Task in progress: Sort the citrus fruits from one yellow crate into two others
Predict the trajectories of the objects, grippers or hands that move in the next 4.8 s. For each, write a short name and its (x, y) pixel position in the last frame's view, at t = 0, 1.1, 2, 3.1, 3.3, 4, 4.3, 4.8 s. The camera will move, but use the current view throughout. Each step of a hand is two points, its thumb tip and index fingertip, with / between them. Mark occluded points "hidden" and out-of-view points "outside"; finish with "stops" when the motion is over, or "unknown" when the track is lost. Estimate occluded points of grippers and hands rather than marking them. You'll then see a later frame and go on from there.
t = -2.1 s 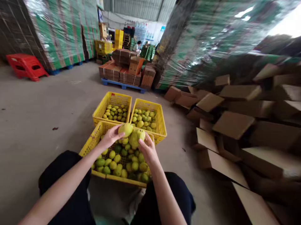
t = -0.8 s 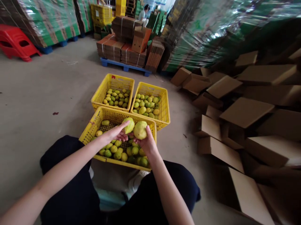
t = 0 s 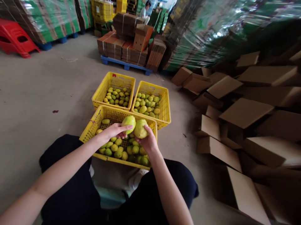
yellow-green lemon: (129, 124) (130, 122) (132, 115) (131, 119) (130, 120) (131, 123) (129, 118) (130, 120)
large bumpy yellow lemon: (141, 129) (145, 126) (143, 121) (140, 128) (139, 130) (141, 131) (146, 126) (144, 126)
left hand: (134, 127)/(128, 133) (136, 132)/(131, 116) (128, 120)/(126, 109) (127, 117)/(130, 116) (134, 126)/(132, 121) (131, 121)/(129, 125) (134, 127)/(130, 115) (131, 131)/(133, 116)
right hand: (143, 123)/(138, 126) (138, 132)/(149, 118) (145, 129)/(149, 116) (147, 124)/(142, 122) (145, 124)/(139, 125) (149, 123)/(139, 125) (142, 129)/(151, 121) (145, 130)/(149, 121)

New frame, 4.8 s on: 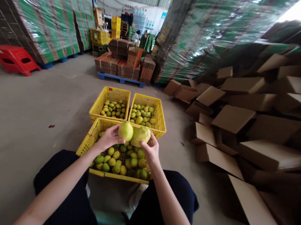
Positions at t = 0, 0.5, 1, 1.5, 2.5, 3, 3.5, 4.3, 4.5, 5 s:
yellow-green lemon: (126, 131) (131, 159) (114, 105) hidden hidden hidden hidden hidden hidden hidden
large bumpy yellow lemon: (140, 136) (151, 137) (149, 135) (130, 154) (139, 120) stops
yellow lemon with green end: hidden hidden hidden hidden hidden hidden (138, 131) (151, 136) stops
left hand: (127, 143)/(128, 127) (131, 156)/(126, 161) (109, 117)/(112, 122) (116, 129)/(117, 133) (105, 159)/(108, 158) (116, 167)/(118, 161) (136, 129)/(135, 127) (106, 158)/(105, 156) (104, 159)/(104, 156) (112, 168)/(112, 164)
right hand: (140, 141)/(144, 131) (156, 133)/(150, 132) (156, 132)/(149, 131) (125, 149)/(123, 152) (130, 165)/(131, 156) (135, 151)/(136, 146) unknown

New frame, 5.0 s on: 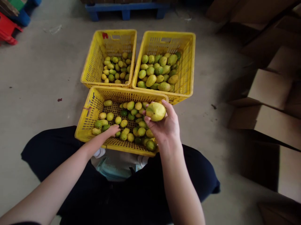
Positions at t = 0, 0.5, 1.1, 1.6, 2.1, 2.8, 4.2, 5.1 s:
yellow lemon with green end: (156, 111) (150, 111) (132, 123) (123, 119) (121, 120) (120, 121) (119, 119) (101, 124)
green lemon: hidden hidden (116, 109) (101, 102) (107, 118) (106, 114) (114, 126) (117, 129)
right hand: (161, 98)/(154, 103) (154, 101)/(153, 102) (134, 126)/(138, 116) (116, 129)/(128, 107) (118, 126)/(122, 111) (118, 130)/(128, 113) unknown

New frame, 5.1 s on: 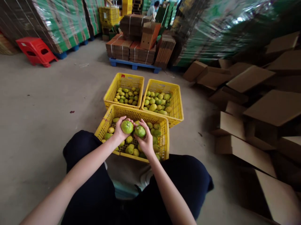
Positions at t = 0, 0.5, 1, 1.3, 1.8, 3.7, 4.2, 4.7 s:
green lemon: (140, 131) (139, 133) (139, 132) (142, 131) (148, 130) hidden hidden hidden
left hand: (125, 117)/(126, 120) (127, 115)/(130, 116) (125, 117)/(129, 118) (129, 115)/(130, 117) (130, 117)/(137, 117) unknown
right hand: (134, 133)/(137, 123) (131, 136)/(136, 127) (135, 132)/(139, 130) (143, 128)/(146, 128) (152, 126)/(146, 125) (137, 151)/(137, 144) (136, 147)/(138, 134) (133, 147)/(134, 147)

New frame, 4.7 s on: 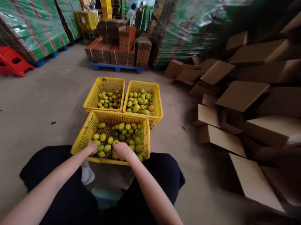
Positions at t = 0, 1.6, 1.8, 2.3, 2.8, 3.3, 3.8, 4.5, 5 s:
small light green lemon: (116, 153) (119, 142) (126, 154) (125, 161) (124, 162) (126, 159) (126, 128) (119, 131) (123, 119)
large smooth yellow lemon: hidden hidden hidden hidden hidden hidden (117, 124) (108, 132) (105, 125)
left hand: (107, 136)/(105, 140) (122, 131)/(121, 133) (129, 134)/(129, 128) (129, 135)/(129, 126) (128, 136)/(130, 129) (126, 142)/(130, 134) (118, 120)/(121, 123) (106, 123)/(113, 127) (102, 115)/(108, 117)
right hand: (114, 151)/(115, 150) (120, 148)/(119, 145) (116, 157)/(117, 156) (116, 163)/(118, 160) (114, 166)/(118, 161) (117, 158)/(119, 156) (120, 131)/(121, 126) (124, 124)/(119, 126) (125, 118)/(123, 120)

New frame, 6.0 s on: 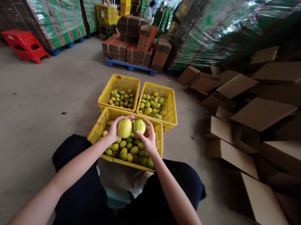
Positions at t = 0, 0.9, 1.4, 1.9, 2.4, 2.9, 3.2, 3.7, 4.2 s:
small light green lemon: (139, 128) (133, 127) (125, 126) (126, 129) (129, 127) (125, 121) (124, 124) (122, 120) (122, 120)
large smooth yellow lemon: (125, 128) (124, 134) (138, 130) (138, 133) (141, 133) (145, 129) (149, 128) (149, 130) (142, 128)
right hand: (136, 131)/(141, 119) (120, 141)/(126, 126) (131, 136)/(143, 124) (137, 127)/(137, 126) (142, 124)/(140, 126) (151, 120)/(145, 120) (154, 122)/(147, 119) (153, 123)/(142, 121) (149, 121)/(142, 122)

